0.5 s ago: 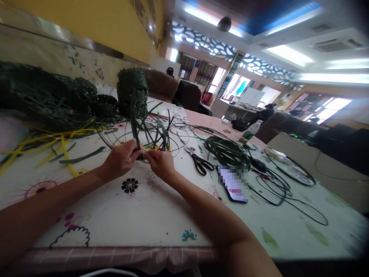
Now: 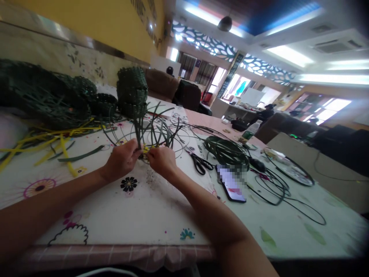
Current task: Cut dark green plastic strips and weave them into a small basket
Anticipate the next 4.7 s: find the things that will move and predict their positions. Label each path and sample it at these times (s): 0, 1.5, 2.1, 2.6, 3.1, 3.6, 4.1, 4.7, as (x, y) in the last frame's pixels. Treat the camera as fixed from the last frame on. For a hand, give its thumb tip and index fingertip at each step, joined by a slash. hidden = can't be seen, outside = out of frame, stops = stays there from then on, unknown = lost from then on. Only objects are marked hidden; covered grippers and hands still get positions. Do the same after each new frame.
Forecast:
left hand: (141, 150)/(137, 153) (145, 155)/(144, 153) (147, 160)/(146, 161) (148, 160)/(144, 162) (142, 149)/(136, 151) (143, 149)/(139, 151) (143, 151)/(139, 153) (147, 156)/(145, 156)
right hand: (148, 154)/(150, 158) (151, 153)/(149, 156) (149, 150)/(152, 157) (147, 150)/(149, 154) (150, 148)/(147, 148) (149, 147)/(147, 146) (148, 150)/(140, 142) (150, 145)/(150, 153)

